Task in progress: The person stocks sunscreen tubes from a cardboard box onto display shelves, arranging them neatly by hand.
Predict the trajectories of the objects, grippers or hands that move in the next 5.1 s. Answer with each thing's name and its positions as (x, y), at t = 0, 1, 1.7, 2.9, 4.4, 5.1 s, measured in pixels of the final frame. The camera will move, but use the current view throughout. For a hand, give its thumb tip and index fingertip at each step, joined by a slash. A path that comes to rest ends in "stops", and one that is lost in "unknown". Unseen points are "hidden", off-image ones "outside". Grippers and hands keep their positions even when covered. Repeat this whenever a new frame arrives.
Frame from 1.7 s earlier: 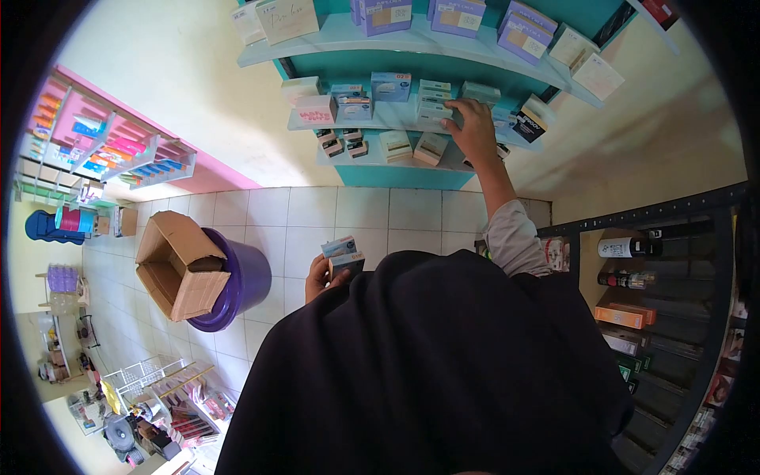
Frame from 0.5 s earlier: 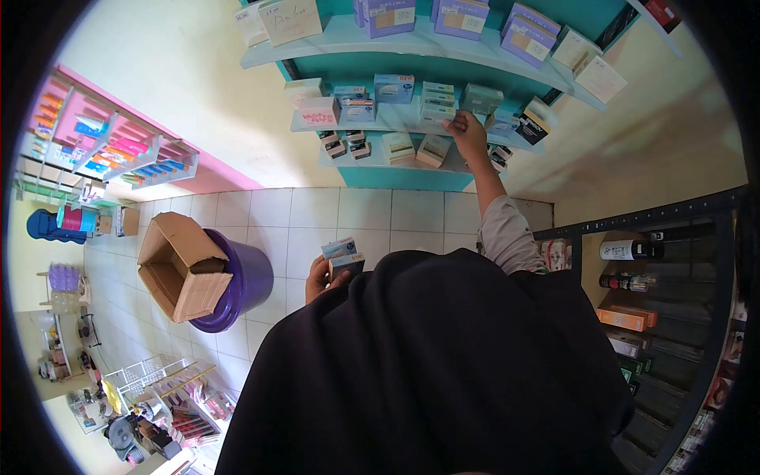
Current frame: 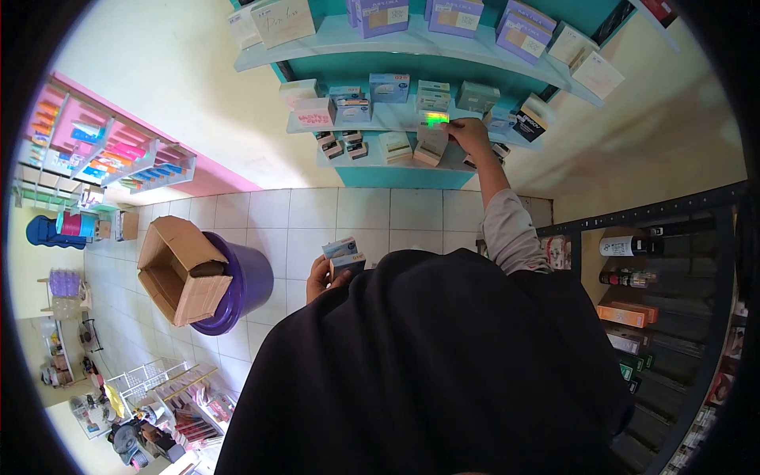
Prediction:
pale green shiny box: (433, 87) (433, 87) (433, 87) (433, 87) (432, 109) (436, 96)
right hand: (441, 124)/(447, 132) (452, 110)/(459, 103) (446, 107)/(448, 95) (435, 136)/(441, 120) (438, 136)/(445, 113) (439, 124)/(445, 107)

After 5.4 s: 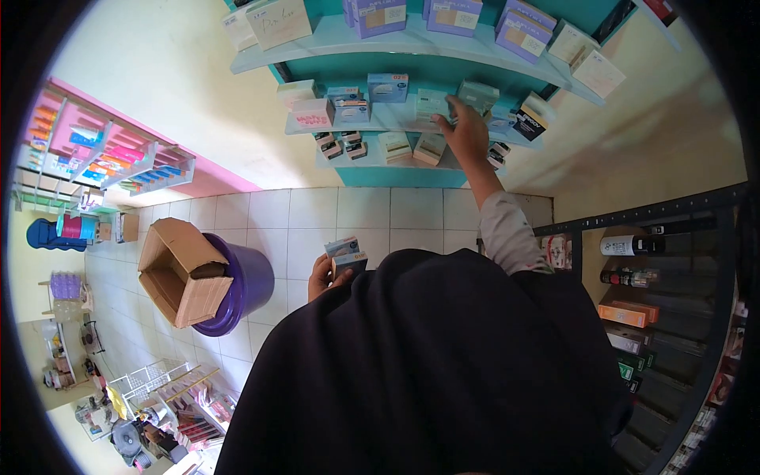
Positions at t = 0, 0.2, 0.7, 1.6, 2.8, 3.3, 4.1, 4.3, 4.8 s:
light blue box: (349, 264) (349, 264) (348, 266) (352, 262) (353, 262) (352, 265) (352, 228) (338, 221) (339, 219)
light blue box: (342, 247) (342, 248) (340, 249) (347, 246) (348, 246) (345, 250) (367, 206) (375, 208) (412, 185)
left hand: (348, 270)/(342, 257) (348, 271)/(343, 258) (347, 272)/(342, 260) (351, 270)/(346, 257) (353, 268)/(348, 255) (350, 272)/(345, 259) (339, 223)/(347, 211) (326, 218)/(335, 208) (345, 228)/(339, 213)
right hand: (440, 117)/(448, 98) (443, 97)/(449, 79) (440, 91)/(437, 75) (491, 93)/(486, 72) (482, 93)/(485, 78) (448, 90)/(455, 71) (383, 201)/(375, 200) (394, 196)/(385, 194) (429, 181)/(422, 176)

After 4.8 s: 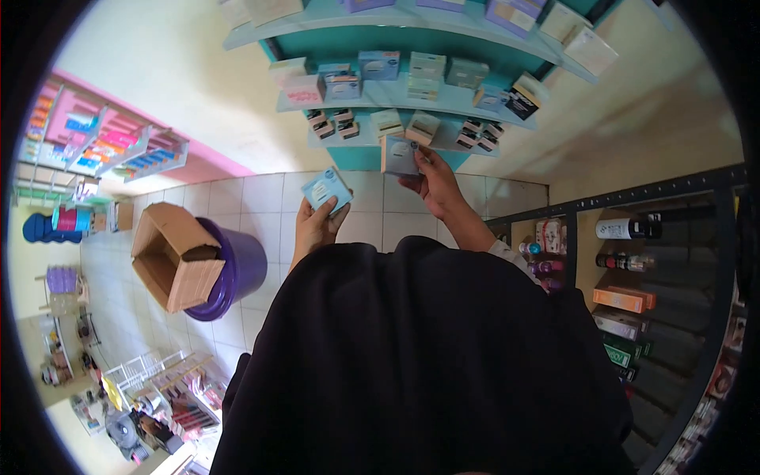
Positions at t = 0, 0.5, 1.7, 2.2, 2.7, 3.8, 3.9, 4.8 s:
light blue box: (327, 191) (334, 206) (332, 209) (333, 210) (329, 213) (325, 211) (326, 210) (335, 194)
light blue box: (400, 156) (458, 99) stops
blue box with peach side: (490, 99) (490, 99) (492, 101) (494, 123) hidden (447, 141) (435, 140) (386, 177)
left hand: (333, 199)/(328, 185) (338, 212)/(334, 199) (337, 215)/(332, 203) (335, 217)/(332, 206) (332, 220)/(328, 209) (328, 220)/(322, 206) (330, 219)/(322, 204) (343, 205)/(332, 188)
right hand: (419, 153)/(412, 150) (464, 112)/(469, 111) (503, 101)/(507, 93) (501, 101)/(491, 101) (464, 114)/(468, 97) (454, 140)/(453, 126) (443, 146)/(444, 126) (394, 186)/(392, 166)

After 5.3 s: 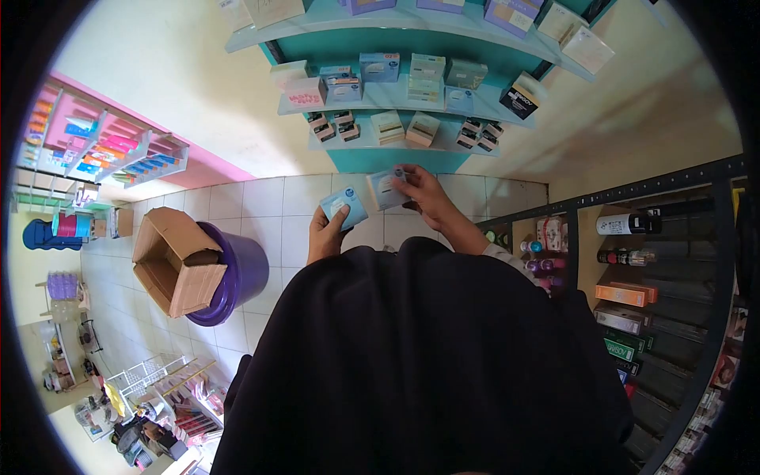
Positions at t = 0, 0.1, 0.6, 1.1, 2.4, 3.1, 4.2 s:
light blue box: (344, 209) (344, 207) (378, 126) (390, 121) (395, 173) (398, 185) (385, 181)
blue box with peach side: (388, 188) (403, 183) (434, 128) (428, 123) (445, 150) (460, 98) (471, 96)
left hand: (345, 211)/(340, 197) (344, 211)/(341, 199) (373, 142)/(364, 134) (387, 126)/(380, 117) (393, 184)/(381, 151) (407, 194)/(375, 171) (394, 193)/(364, 169)
right hand: (395, 184)/(397, 167) (408, 179)/(414, 166) (436, 134)/(446, 124) (430, 128)/(438, 117) (453, 151)/(454, 130) (459, 105)/(471, 87) (467, 101)/(478, 91)

